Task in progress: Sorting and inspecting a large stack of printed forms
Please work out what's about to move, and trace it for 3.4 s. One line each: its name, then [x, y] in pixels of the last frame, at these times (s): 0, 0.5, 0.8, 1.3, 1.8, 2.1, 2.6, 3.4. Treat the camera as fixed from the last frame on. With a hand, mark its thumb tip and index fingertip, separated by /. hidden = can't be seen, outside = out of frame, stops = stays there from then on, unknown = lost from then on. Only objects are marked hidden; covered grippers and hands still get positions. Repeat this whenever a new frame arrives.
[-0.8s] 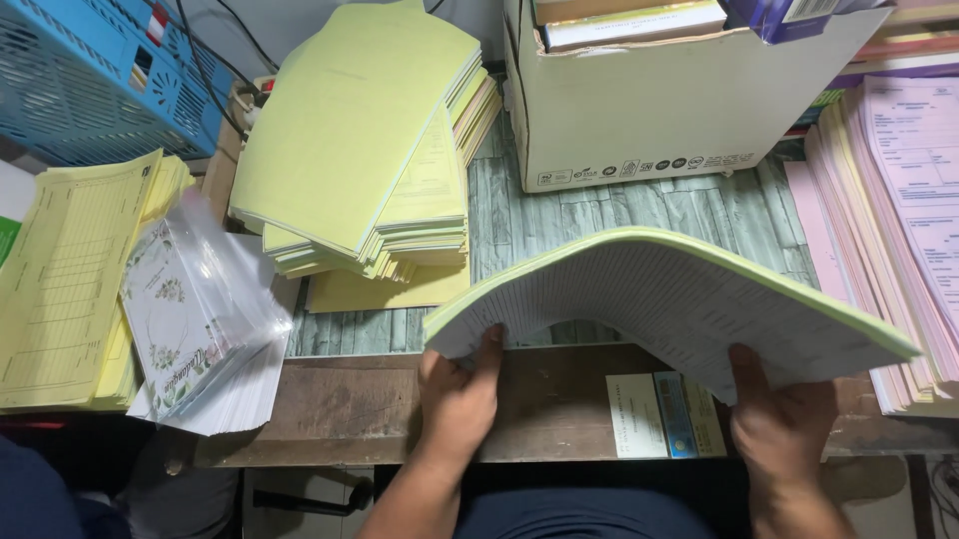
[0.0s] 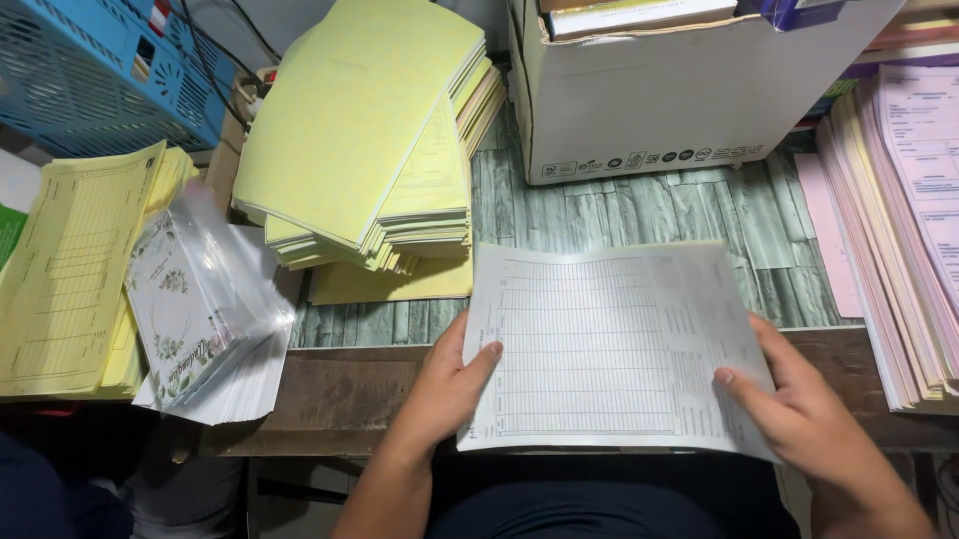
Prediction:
stack of white and yellow printed forms: [611, 350] [619, 347] [610, 346] [664, 326] [687, 291] [669, 290] [650, 309] [666, 304]
left hand: [498, 344]/[503, 313] [508, 368]/[511, 318] [498, 346]/[508, 322] [484, 338]/[457, 302] [493, 327]/[488, 310] [494, 311]/[488, 291] [480, 307]/[479, 292] [484, 319]/[482, 291]
right hand: [723, 373]/[712, 317] [737, 395]/[727, 303] [725, 375]/[726, 308] [804, 346]/[838, 320] [786, 335]/[826, 306] [773, 337]/[792, 328] [780, 335]/[784, 295] [784, 339]/[780, 327]

